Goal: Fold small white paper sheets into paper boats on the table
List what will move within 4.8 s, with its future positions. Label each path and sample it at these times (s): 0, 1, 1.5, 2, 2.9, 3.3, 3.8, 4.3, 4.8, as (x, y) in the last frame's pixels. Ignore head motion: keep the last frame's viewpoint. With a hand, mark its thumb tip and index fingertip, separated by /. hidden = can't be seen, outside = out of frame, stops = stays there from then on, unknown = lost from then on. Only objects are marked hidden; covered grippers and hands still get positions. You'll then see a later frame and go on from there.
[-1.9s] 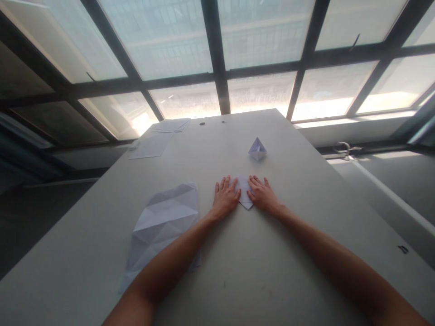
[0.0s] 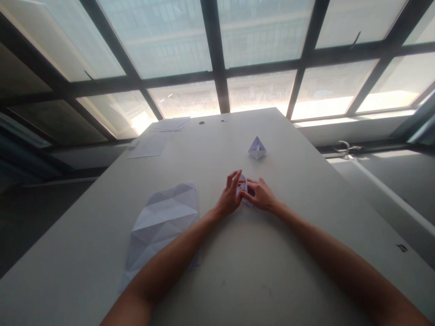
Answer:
left hand: (243, 190)/(241, 172) (243, 192)/(249, 191) (237, 190)/(240, 192) (248, 196)/(248, 181) (245, 192)/(247, 190) (247, 197)/(249, 184) (247, 197)/(249, 184) (245, 193)/(243, 180) (244, 192)/(242, 179)
right hand: (241, 193)/(240, 186) (259, 177)/(260, 183) (260, 180)/(254, 172) (259, 180)/(252, 177) (258, 180)/(257, 170) (250, 189)/(245, 178) (249, 186)/(249, 176) (252, 186)/(251, 176) (253, 186)/(253, 175)

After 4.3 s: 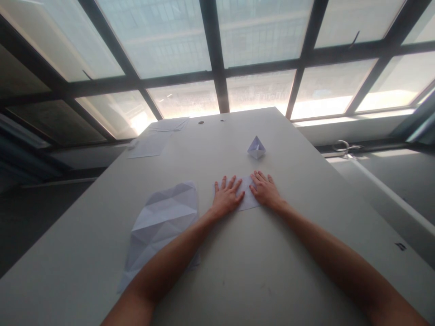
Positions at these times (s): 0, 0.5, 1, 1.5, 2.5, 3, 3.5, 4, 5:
right hand: (251, 186)/(251, 175) (252, 185)/(252, 175) (253, 185)/(251, 174) (255, 185)/(245, 172) (244, 193)/(240, 181) (246, 191)/(242, 180) (254, 185)/(254, 176) (250, 186)/(250, 179) (252, 185)/(249, 177)

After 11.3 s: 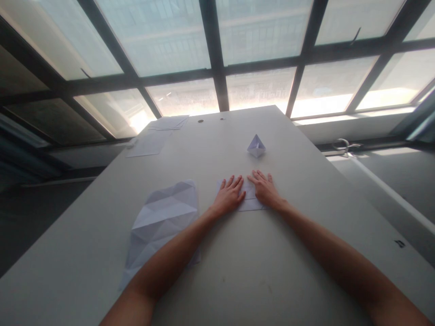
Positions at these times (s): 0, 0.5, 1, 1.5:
right hand: (259, 187)/(247, 177) (247, 190)/(241, 178) (250, 188)/(241, 178) (247, 190)/(241, 178)

